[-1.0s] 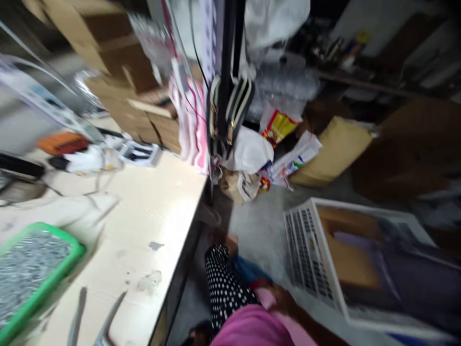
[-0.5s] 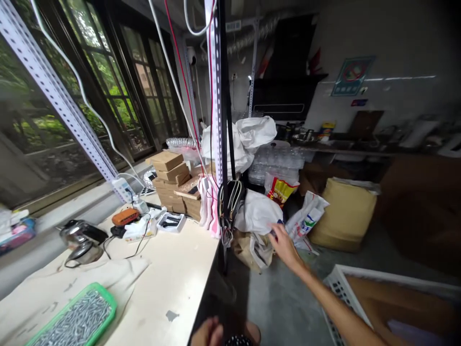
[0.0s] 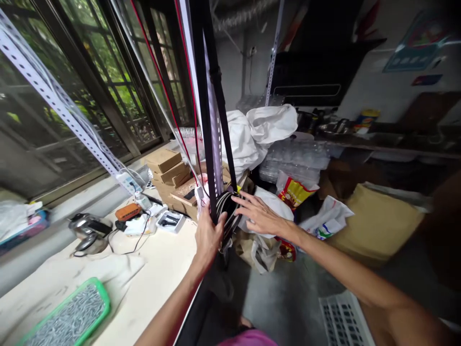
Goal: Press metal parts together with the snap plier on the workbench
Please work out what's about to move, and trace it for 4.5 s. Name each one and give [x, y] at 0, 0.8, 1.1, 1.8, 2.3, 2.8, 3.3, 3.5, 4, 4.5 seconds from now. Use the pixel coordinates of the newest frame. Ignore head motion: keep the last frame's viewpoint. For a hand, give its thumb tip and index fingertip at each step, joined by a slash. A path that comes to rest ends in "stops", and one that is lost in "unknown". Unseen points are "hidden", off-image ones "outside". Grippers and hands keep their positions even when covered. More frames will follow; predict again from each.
black zippered shoulder bag: [228, 213] [225, 222] [223, 223] [226, 229] [226, 224] [223, 225] [227, 222] [226, 224] [229, 229] [228, 232]
left hand: [224, 212]/[215, 202] [211, 214]/[210, 214] [220, 229]/[210, 206] [204, 233]/[206, 212] [213, 226]/[217, 217] [210, 224]/[212, 228] [217, 213]/[217, 208] [212, 210]/[212, 210] [214, 212]/[215, 212] [219, 210]/[221, 214]
right hand: [249, 220]/[235, 215] [246, 232]/[236, 231] [238, 223]/[229, 220] [247, 250]/[236, 250] [233, 247]/[225, 216] [228, 223]/[218, 212] [222, 234]/[220, 226] [226, 240]/[219, 228] [229, 223]/[231, 225] [219, 231]/[219, 236]

